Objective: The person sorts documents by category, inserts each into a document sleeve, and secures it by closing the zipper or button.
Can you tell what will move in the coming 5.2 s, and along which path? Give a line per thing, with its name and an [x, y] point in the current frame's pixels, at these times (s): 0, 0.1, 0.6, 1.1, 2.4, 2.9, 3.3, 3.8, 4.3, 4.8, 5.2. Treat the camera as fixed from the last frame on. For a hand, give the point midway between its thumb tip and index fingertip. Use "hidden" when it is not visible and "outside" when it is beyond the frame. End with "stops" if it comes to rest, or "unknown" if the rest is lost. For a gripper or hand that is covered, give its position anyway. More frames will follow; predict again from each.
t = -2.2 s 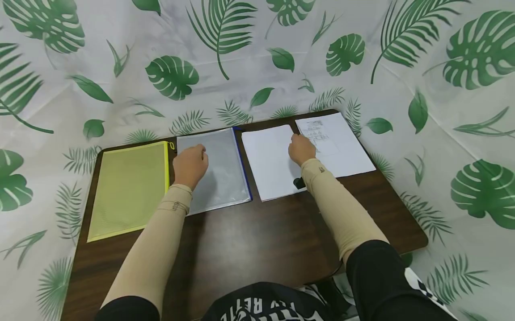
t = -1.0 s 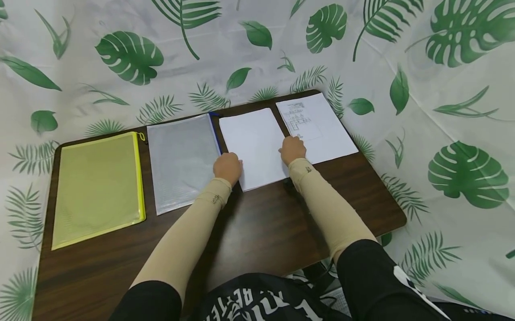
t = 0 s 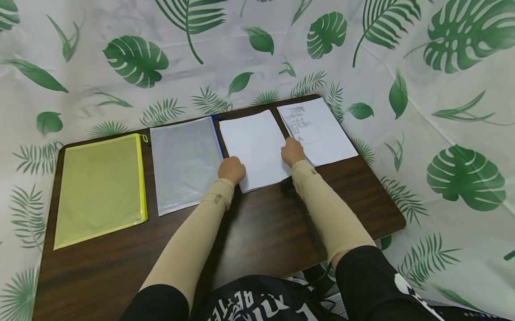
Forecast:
stack of blank white paper: [254, 150] [255, 150] [257, 144] [257, 146] [260, 145] [260, 144] [259, 143] [259, 136] [254, 138] [251, 145] [248, 145]
left hand: [242, 168] [242, 169] [236, 160] [238, 157] [237, 163] [220, 158] stops
right hand: [288, 143] [287, 144] [291, 144] [288, 146] [290, 152] [289, 152] [288, 150] [286, 148] [281, 150] [277, 154] [275, 154]

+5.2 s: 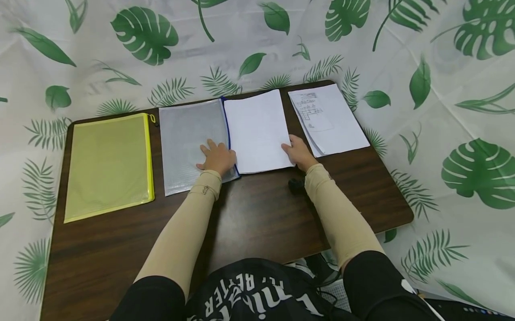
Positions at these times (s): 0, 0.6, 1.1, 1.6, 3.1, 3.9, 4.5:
stack of blank white paper: [257, 132] [255, 131] [251, 135] [252, 135] [243, 136] [235, 136] [235, 136]
right hand: [284, 142] [282, 139] [280, 137] [286, 138] [277, 140] [269, 140] [268, 141]

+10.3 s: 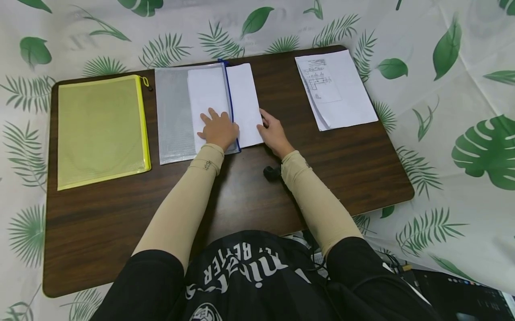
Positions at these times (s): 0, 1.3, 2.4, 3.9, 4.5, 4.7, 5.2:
stack of blank white paper: [224, 105] [222, 107] [221, 109] [215, 111] stops
right hand: [260, 116] [259, 117] [258, 118] [252, 120] stops

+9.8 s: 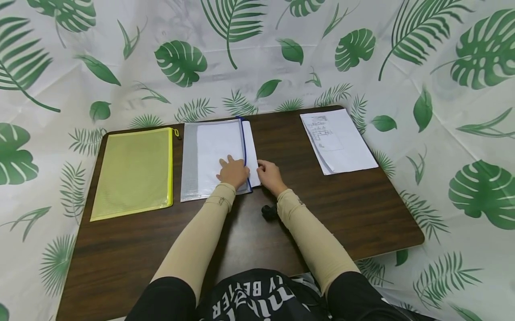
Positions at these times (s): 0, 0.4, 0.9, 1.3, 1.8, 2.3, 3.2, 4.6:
stack of blank white paper: [226, 155] [226, 155] [224, 155] [223, 155] [221, 155] [220, 155] [218, 155] [215, 156]
right hand: [260, 164] [259, 165] [256, 165] [257, 166] [254, 166] [254, 166] [252, 167] [249, 168]

